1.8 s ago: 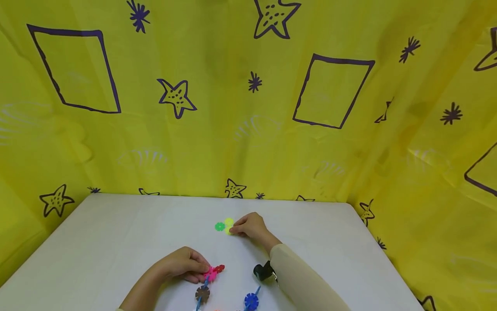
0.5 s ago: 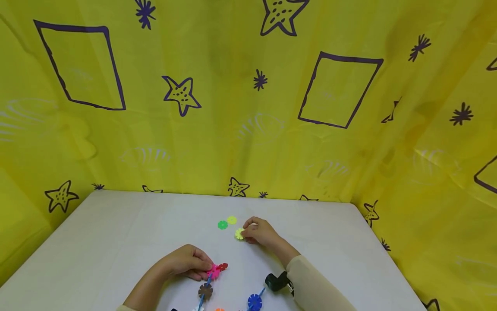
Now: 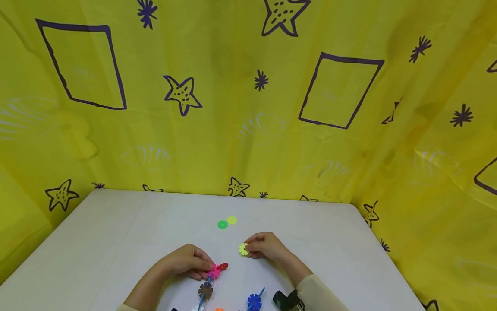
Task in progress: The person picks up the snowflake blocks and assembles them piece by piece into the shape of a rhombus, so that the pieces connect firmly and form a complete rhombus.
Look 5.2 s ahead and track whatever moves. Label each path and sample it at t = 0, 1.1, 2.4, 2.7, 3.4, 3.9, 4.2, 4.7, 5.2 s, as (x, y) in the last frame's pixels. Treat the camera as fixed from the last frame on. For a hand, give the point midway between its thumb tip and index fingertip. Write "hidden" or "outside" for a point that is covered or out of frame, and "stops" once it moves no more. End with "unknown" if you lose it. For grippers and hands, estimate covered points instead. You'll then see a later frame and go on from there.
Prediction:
multicolored snowflake block chain: (206, 291) (206, 291) (205, 289) (205, 290) (205, 293) (201, 300) stops
yellow snowflake block: (244, 250) (234, 263) (232, 263) (231, 265) (229, 264) (222, 267) stops
right hand: (247, 247) (238, 260) (236, 264) (235, 264) (233, 263) (227, 264) (230, 250) (240, 218) (235, 220)

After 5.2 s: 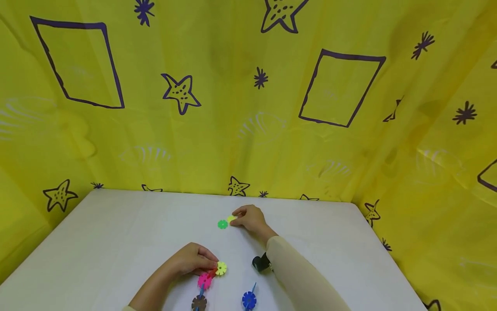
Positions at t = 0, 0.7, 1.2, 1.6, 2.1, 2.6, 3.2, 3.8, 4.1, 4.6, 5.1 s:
yellow snowflake block: (231, 219) (235, 224) (237, 249) (236, 261) (234, 265) (232, 265) (229, 267) (227, 266) stops
right hand: (235, 220) (239, 223) (242, 247) (241, 260) (238, 264) (236, 265) (232, 267) (231, 267) stops

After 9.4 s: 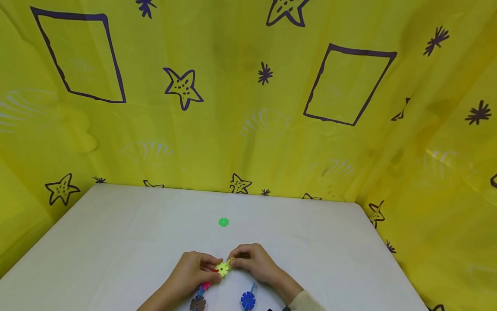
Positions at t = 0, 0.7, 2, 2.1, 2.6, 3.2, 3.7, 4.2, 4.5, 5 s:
yellow snowflake block: (223, 269) (223, 270) (223, 269) (223, 270) (223, 270) (222, 269) (221, 270) (219, 274) (216, 274) (213, 275)
yellow snowflake block: (229, 262) (229, 263) (230, 263) (230, 263) (229, 264) (229, 264) (228, 266) (225, 267) (223, 267) (221, 267)
right hand: (231, 263) (231, 264) (232, 262) (233, 263) (231, 264) (230, 265) (230, 267) (228, 267) (229, 264) (235, 234)

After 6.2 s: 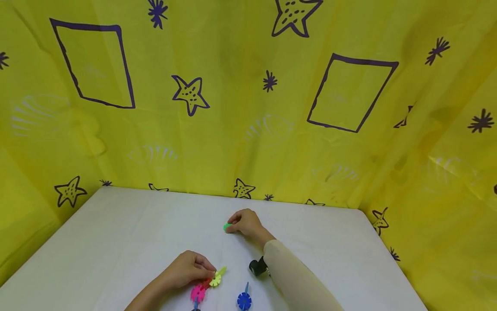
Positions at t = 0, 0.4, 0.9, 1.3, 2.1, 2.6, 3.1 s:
green snowflake block: (228, 227) (231, 229) (234, 250) (235, 260) (233, 267) stops
right hand: (230, 229) (235, 230) (237, 247) (238, 257) (235, 264) stops

